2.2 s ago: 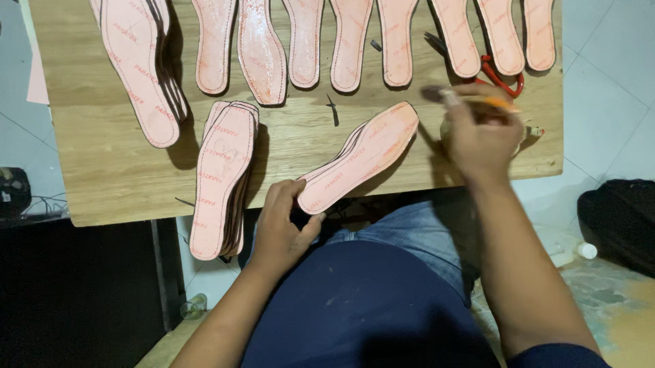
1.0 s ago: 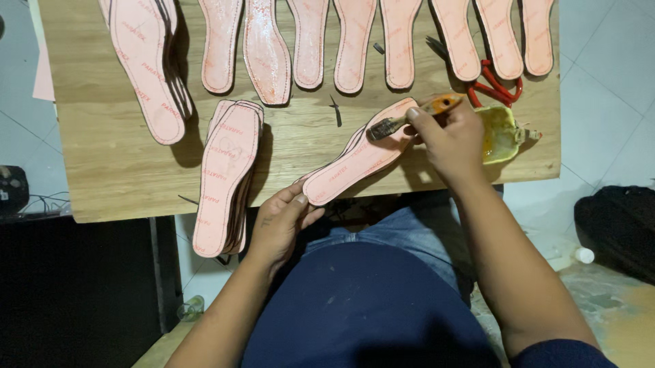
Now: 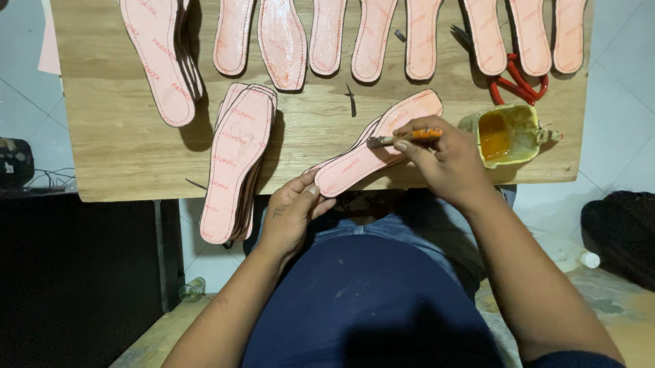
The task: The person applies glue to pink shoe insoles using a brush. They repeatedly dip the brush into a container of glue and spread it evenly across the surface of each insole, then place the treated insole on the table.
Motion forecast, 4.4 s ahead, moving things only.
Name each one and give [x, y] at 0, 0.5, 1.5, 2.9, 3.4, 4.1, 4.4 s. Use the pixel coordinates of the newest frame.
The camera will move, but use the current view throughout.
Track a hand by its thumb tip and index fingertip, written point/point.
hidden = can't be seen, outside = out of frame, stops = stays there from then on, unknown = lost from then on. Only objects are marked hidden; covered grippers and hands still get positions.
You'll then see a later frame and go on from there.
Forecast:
orange-handled glue brush: [405, 138] [362, 173] [416, 142] [552, 139] [553, 153] [400, 187] [418, 166]
right hand: [400, 146]/[403, 135] [360, 183]/[361, 165] [413, 142]/[418, 135] [543, 141]/[556, 138] [542, 149]/[554, 148] [398, 189]/[401, 179] [407, 174]/[409, 165]

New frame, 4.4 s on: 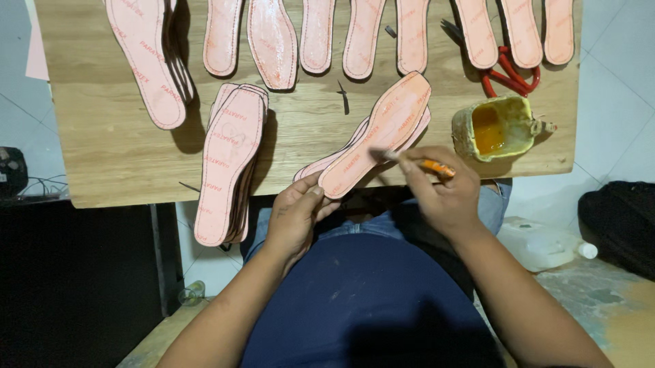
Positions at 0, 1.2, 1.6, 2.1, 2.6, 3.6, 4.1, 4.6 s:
orange-handled glue brush: [412, 162] [443, 107] [449, 82] [453, 127] [373, 205] [364, 219] [444, 148] [503, 151]
pink insole: [377, 137] [366, 152] [369, 151] [368, 148] [372, 144] [370, 141] [370, 144] [363, 128]
left hand: [320, 187]/[332, 172] [309, 201]/[318, 187] [308, 200]/[319, 186] [307, 197]/[317, 183] [308, 192]/[321, 176] [294, 189]/[318, 173] [308, 193]/[319, 176] [299, 180]/[304, 158]
right hand: [401, 170]/[403, 161] [440, 103]/[446, 97] [440, 77]/[448, 69] [445, 131]/[451, 124] [369, 216]/[368, 200] [369, 233]/[363, 226] [436, 152]/[441, 143] [511, 151]/[520, 140]

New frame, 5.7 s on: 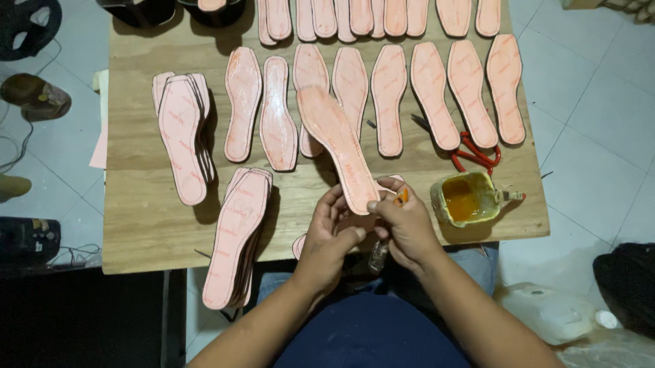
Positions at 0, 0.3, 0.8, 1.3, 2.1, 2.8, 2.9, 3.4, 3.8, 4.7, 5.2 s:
orange-handled glue brush: [389, 231] [431, 147] [454, 26] [443, 36] [388, 200] [407, 203] [421, 213] [417, 235] [509, 203] [515, 210] [424, 193]
pink insole: [338, 146] [399, 51] outside outside outside [437, 1] [437, 1] hidden hidden hidden hidden
pink insole: [358, 220] [358, 220] [358, 220] [358, 220] [354, 219] [357, 219] [355, 220] [358, 213] [374, 211] [363, 216] [354, 225]
left hand: [359, 230]/[345, 188] [320, 255]/[322, 222] [289, 246]/[299, 248] [296, 243]/[310, 247] [335, 264]/[334, 233] [330, 265]/[330, 235] [327, 264]/[329, 235] [317, 261]/[326, 229] [334, 251]/[335, 215] [313, 251]/[311, 228] [302, 257]/[301, 238]
right hand: [372, 203]/[379, 180] [425, 113]/[435, 94] outside outside [363, 210]/[374, 201] [383, 201]/[384, 204] [404, 192]/[388, 198] [430, 227]/[416, 227] [496, 204]/[503, 195] [502, 205]/[506, 195] [414, 192]/[422, 188]

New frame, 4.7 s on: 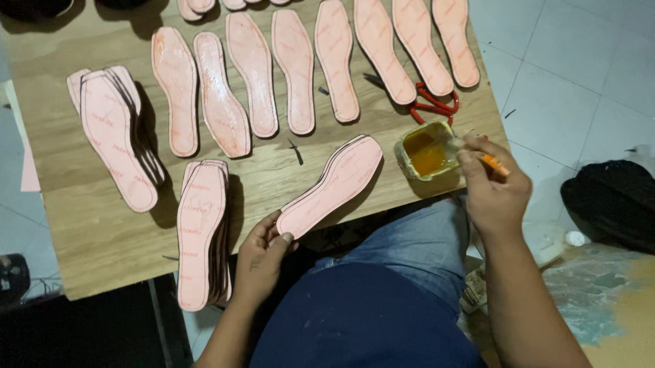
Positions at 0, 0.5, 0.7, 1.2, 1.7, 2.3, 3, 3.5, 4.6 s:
orange-handled glue brush: [478, 155] [388, 154] [385, 145] [380, 153] [402, 151] [377, 181] [352, 193] [353, 186] [446, 148]
left hand: [287, 234]/[282, 211] [278, 243]/[274, 224] [279, 243]/[275, 223] [275, 243]/[272, 226] [277, 237]/[275, 221] [280, 229]/[280, 216] [286, 236]/[286, 221] [286, 237]/[287, 222] [288, 227]/[292, 208]
right hand: [464, 152]/[467, 141] [377, 156]/[386, 150] [371, 146]/[383, 140] [372, 151]/[381, 147] [394, 156]/[399, 147] [369, 185]/[373, 176] [350, 201]/[348, 191] [353, 188]/[350, 177] [435, 147]/[443, 139]

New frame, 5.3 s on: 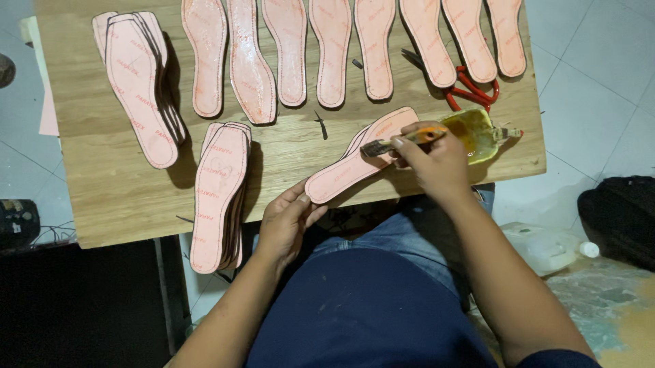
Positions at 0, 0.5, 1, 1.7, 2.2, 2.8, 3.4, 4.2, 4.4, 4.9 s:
orange-handled glue brush: [404, 141] [390, 139] [352, 167] [353, 201] [382, 198] [375, 192] [400, 175] [373, 182] [396, 150] [414, 159]
pink insole: [361, 158] [361, 158] [365, 153] [366, 155] [361, 153] [361, 154] [362, 154] [353, 168] stops
left hand: [306, 193]/[315, 180] [308, 194]/[316, 179] [310, 193]/[319, 177] [309, 192]/[317, 178] [306, 193]/[315, 181] [308, 197]/[317, 186] [309, 196]/[319, 185] [300, 210]/[310, 197] [298, 213]/[307, 201] [297, 214]/[306, 202]
right hand: [395, 138]/[403, 131] [381, 141]/[387, 134] [348, 173]/[349, 165] [353, 211]/[348, 197] [376, 208]/[374, 193] [371, 199]/[369, 186] [390, 176]/[391, 171] [369, 186]/[368, 175] [387, 152]/[391, 143] [404, 167]/[406, 156]

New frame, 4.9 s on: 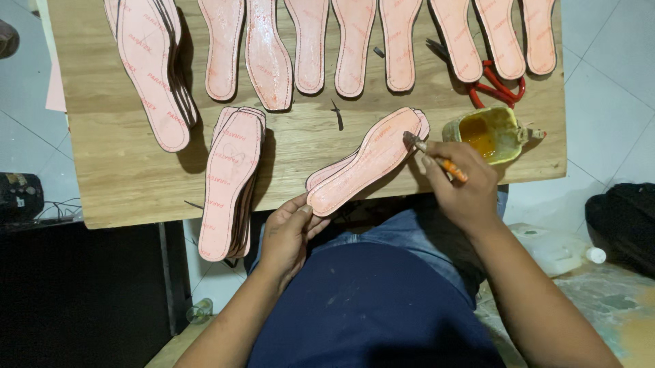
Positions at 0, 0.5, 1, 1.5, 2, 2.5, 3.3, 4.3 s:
orange-handled glue brush: [435, 156] [400, 196] [390, 171] [445, 137] [385, 202] [442, 199] [387, 202] [587, 85]
pink insole: [365, 163] [367, 161] [364, 176] [359, 179] [366, 164] [361, 158] [346, 114] outside
left hand: [308, 206]/[318, 194] [309, 205]/[319, 194] [305, 214]/[316, 203] [299, 220]/[309, 207] [305, 206]/[317, 193] [300, 205]/[310, 192] [334, 204]/[330, 172] [305, 232]/[300, 207]
right hand: [424, 164]/[427, 154] [392, 208]/[392, 194] [386, 176]/[389, 165] [439, 137]/[444, 129] [385, 213]/[379, 196] [431, 195]/[427, 192] [379, 211]/[374, 186] [581, 32]/[570, 32]

